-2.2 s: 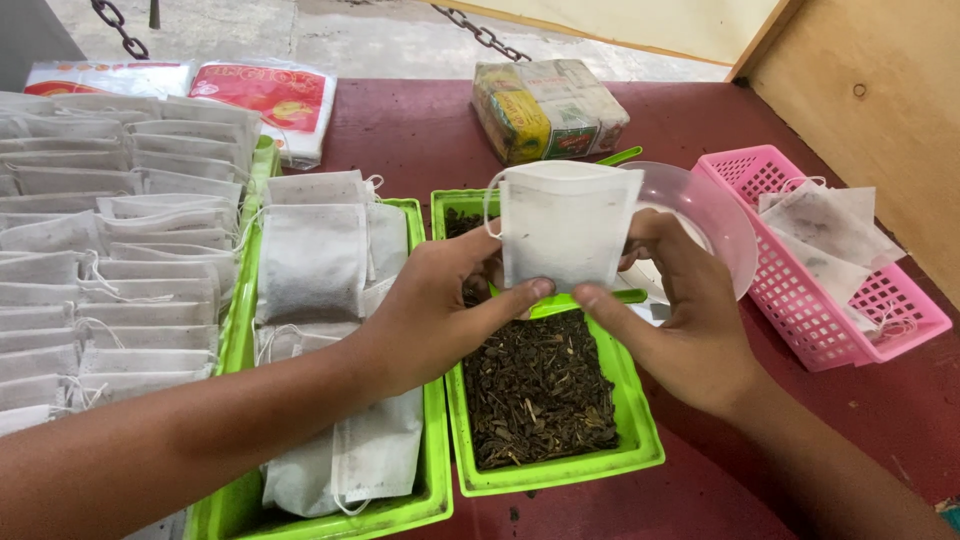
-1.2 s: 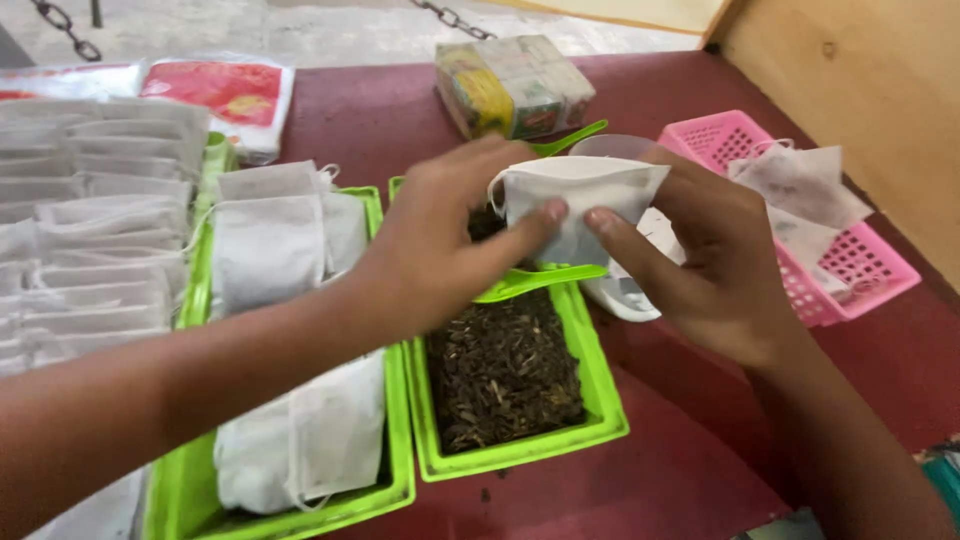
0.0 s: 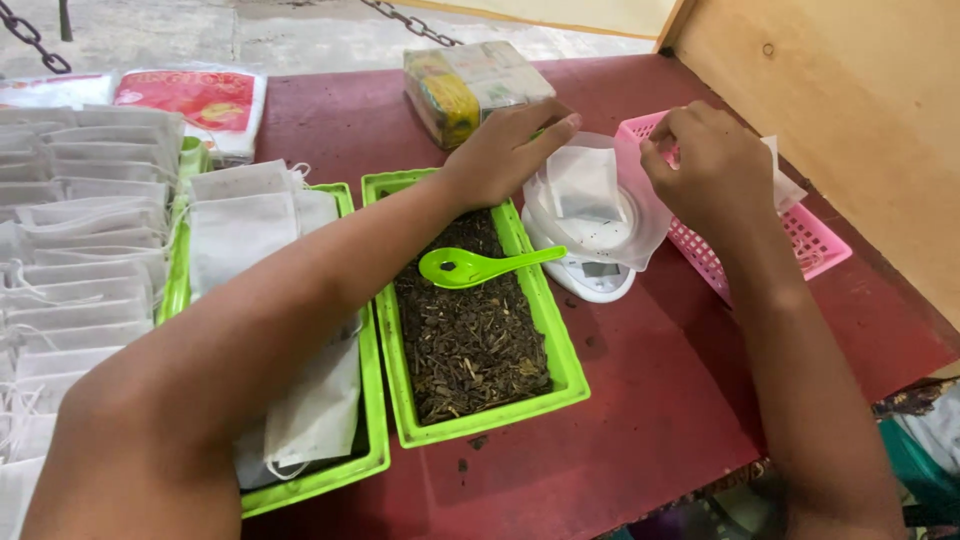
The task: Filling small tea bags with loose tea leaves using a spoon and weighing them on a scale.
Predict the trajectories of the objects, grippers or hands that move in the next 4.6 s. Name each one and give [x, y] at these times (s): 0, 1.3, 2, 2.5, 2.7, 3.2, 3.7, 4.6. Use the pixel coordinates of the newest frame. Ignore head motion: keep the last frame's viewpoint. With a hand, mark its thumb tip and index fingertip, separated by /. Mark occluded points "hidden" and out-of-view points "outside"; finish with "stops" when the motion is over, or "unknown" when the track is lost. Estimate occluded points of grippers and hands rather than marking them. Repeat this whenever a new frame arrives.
green plastic spoon: [480, 266] [480, 266] [480, 266] [480, 266] [481, 265] [476, 237] [472, 245] [497, 268]
left hand: [575, 122]/[578, 133] [571, 125]/[560, 148] [571, 123]/[565, 130] [557, 110]/[559, 126] [561, 107]/[559, 131] [558, 102]/[559, 137] stops
right hand: [653, 143]/[662, 149] [645, 130]/[658, 152] [601, 164]/[604, 164] [536, 226]/[531, 179] [512, 254]/[505, 209] [531, 207]/[511, 211] [513, 232]/[525, 222] [520, 226]/[532, 218]

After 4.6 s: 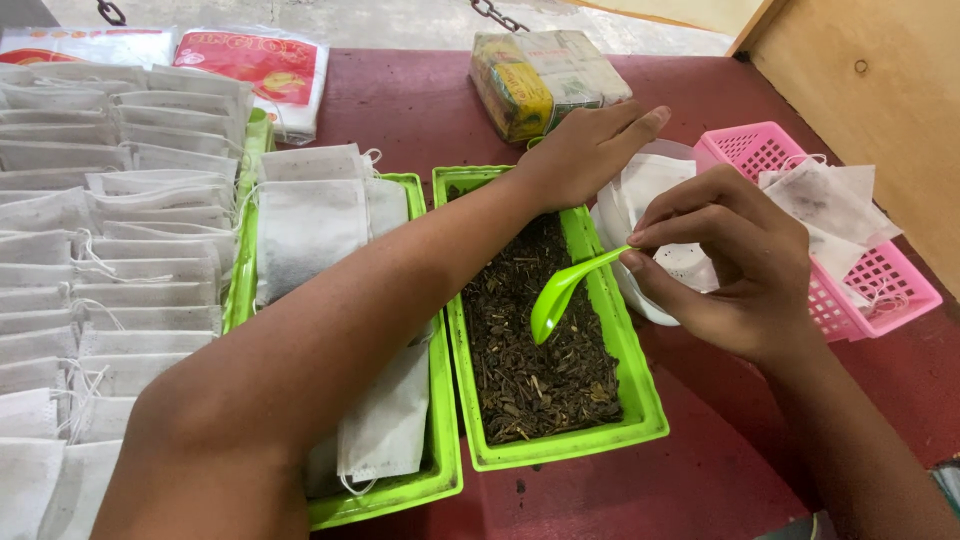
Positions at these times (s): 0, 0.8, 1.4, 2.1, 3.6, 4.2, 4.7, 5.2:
white drawstring tea bag: [654, 183] [654, 183] [654, 183] [671, 204] [336, 323] [302, 304] [327, 283] [326, 274]
green plastic spoon: [573, 282] [565, 282] [546, 312] stops
left hand: [666, 113]/[657, 148] [665, 114]/[668, 134] [670, 119]/[636, 152] [672, 160]/[666, 162] [277, 326]/[325, 303] [273, 317]/[288, 240] [336, 343]/[324, 318] [536, 258]/[546, 193]
right hand: [620, 247]/[638, 241] [612, 257]/[623, 247] [662, 214]/[666, 193] [690, 202]/[694, 177] [403, 284]/[361, 270] [337, 293]/[331, 239] [582, 132]/[616, 110] [866, 197]/[870, 186]

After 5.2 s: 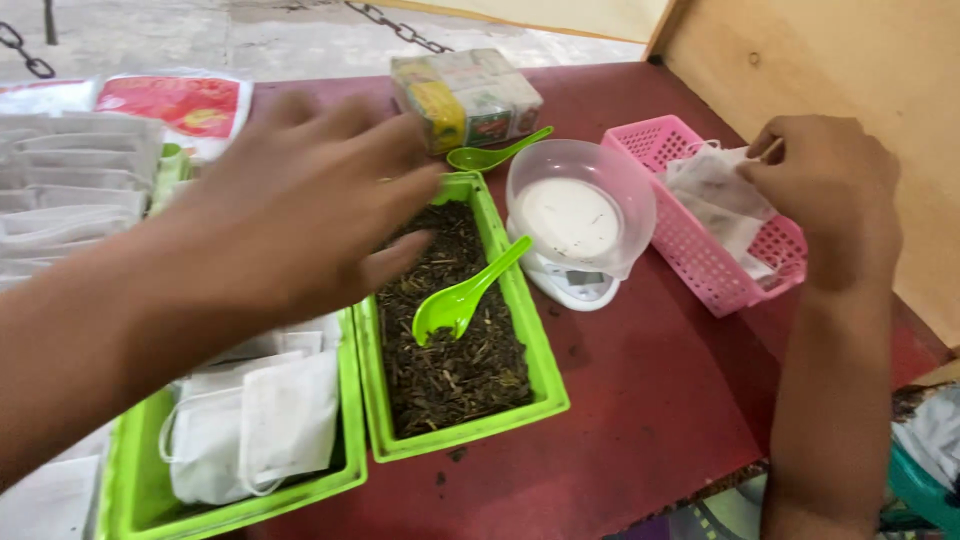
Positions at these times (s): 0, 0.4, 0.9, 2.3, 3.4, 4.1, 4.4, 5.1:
white drawstring tea bag: [720, 180] [728, 175] [732, 153] [427, 239] [435, 277] [431, 258] [436, 256] [449, 250]
left hand: [421, 248]/[421, 187] [687, 175]/[694, 144] [703, 124]/[698, 121] [451, 290]/[427, 244] [425, 249]/[453, 225] [417, 238]/[441, 201] [420, 236]/[443, 192] [454, 294]/[464, 180]
right hand: [749, 172]/[753, 162] [753, 187]/[756, 171] [794, 114]/[769, 112] [451, 287]/[451, 245] [472, 274]/[471, 241] [483, 240]/[466, 251] [485, 243]/[470, 229] [477, 268]/[474, 233]

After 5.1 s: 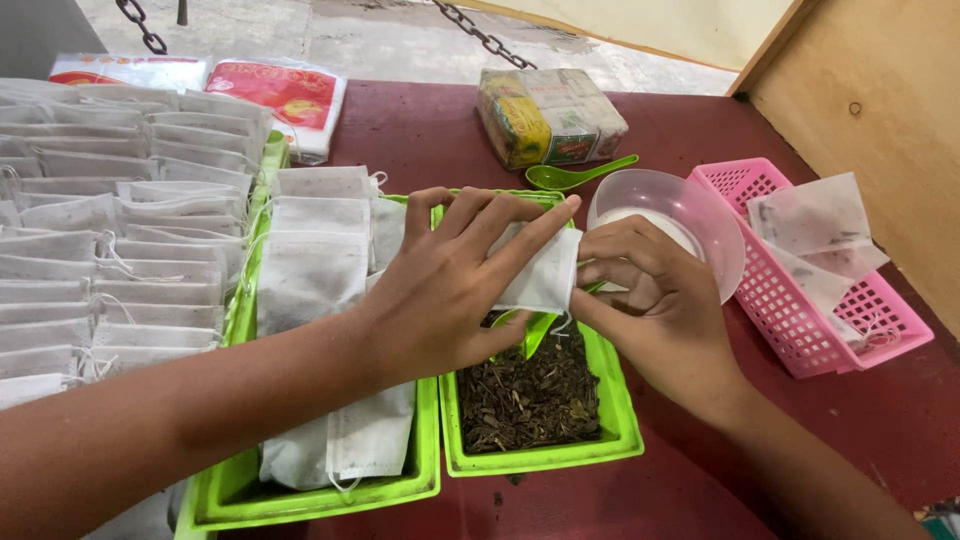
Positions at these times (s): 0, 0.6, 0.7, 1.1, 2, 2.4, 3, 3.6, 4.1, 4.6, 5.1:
green plastic spoon: [540, 324] [540, 319] [542, 311] [561, 230] [561, 299] [554, 316] [584, 279] [585, 262] [583, 258] [584, 261] [606, 252]
white drawstring tea bag: [540, 270] [528, 270] [529, 261] [519, 247] [519, 269] [513, 272] [510, 276] [507, 273] [508, 273] [505, 269] [503, 266]
left hand: [535, 313]/[573, 203] [522, 309]/[558, 203] [524, 303]/[551, 189] [510, 285]/[532, 164] [508, 313]/[548, 184] [521, 325]/[546, 186] [537, 329]/[547, 186] [534, 320]/[543, 189] [530, 320]/[544, 190] [522, 316]/[538, 190] [522, 308]/[531, 186]
right hand: [564, 291]/[568, 256] [571, 300]/[578, 269] [572, 294]/[586, 270] [589, 254]/[588, 230] [573, 280]/[578, 284] [570, 294]/[565, 303] [635, 227]/[611, 257] [638, 216]/[619, 241] [628, 225]/[614, 241] [634, 222]/[619, 243] [685, 199]/[662, 227]

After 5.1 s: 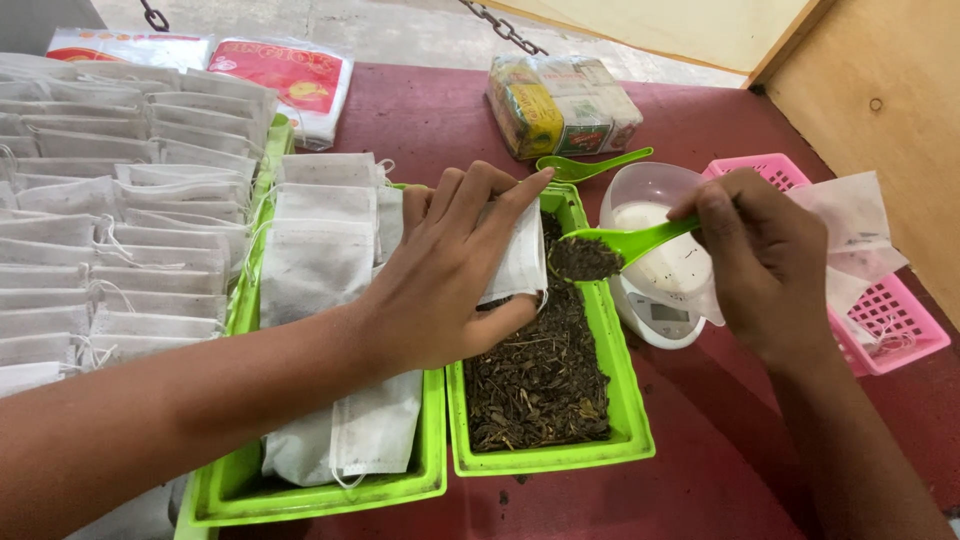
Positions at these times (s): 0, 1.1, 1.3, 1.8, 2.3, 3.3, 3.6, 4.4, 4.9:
green plastic spoon: [622, 246] [564, 284] [569, 280] [584, 223] [610, 285] stops
white drawstring tea bag: [516, 258] [525, 292] [519, 281] [462, 161] [500, 185] [578, 215] [576, 217] [581, 230] [589, 230]
left hand: [533, 302]/[548, 175] [529, 339]/[586, 239] [533, 326]/[577, 222] [480, 164]/[513, 124] [517, 159]/[579, 160] [545, 282]/[553, 273] [547, 283]/[559, 242] [550, 288]/[556, 243] [550, 291]/[546, 288]
right hand: [707, 192]/[682, 221] [587, 298]/[606, 302] [604, 306]/[630, 309] [626, 257]/[654, 279] [578, 281]/[582, 232] [579, 280]/[592, 248] [578, 274]/[585, 258] [580, 283]/[577, 283] [571, 297]/[570, 283]

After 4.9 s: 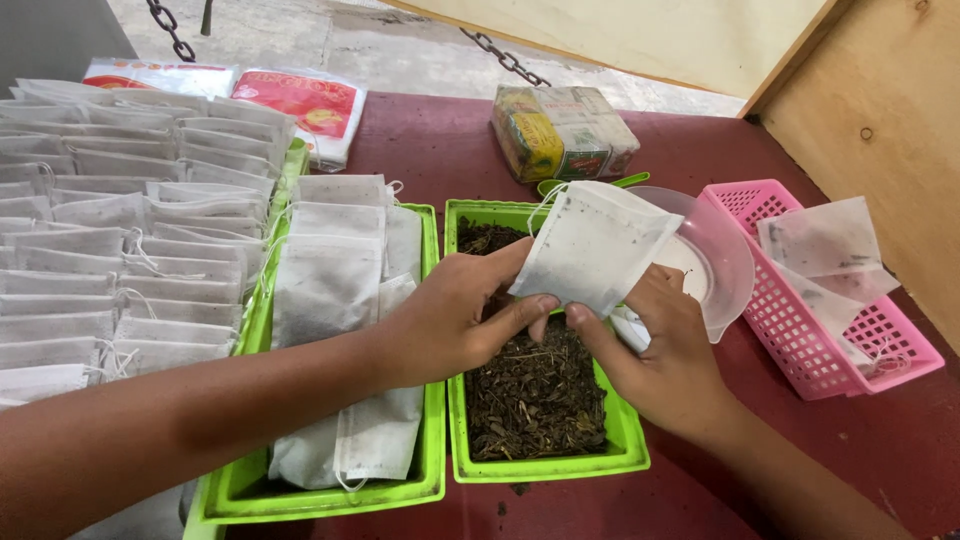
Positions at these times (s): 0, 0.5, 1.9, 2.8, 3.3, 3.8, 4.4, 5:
white drawstring tea bag: [591, 249] [575, 262] [565, 291] [683, 212] [681, 259] [660, 251] stops
left hand: [554, 305]/[550, 303] [553, 299]/[563, 269] [553, 304]/[556, 290] [658, 236]/[652, 220] [668, 253]/[672, 226] [686, 168]/[678, 166] [663, 143]/[651, 173] [654, 176]/[650, 178]
right hand: [574, 313]/[573, 300] [571, 318]/[573, 261] [573, 305]/[586, 308] [682, 252]/[682, 240] [701, 267]/[702, 241] [741, 204]/[754, 175] [738, 207]/[739, 211] [727, 208]/[744, 235]

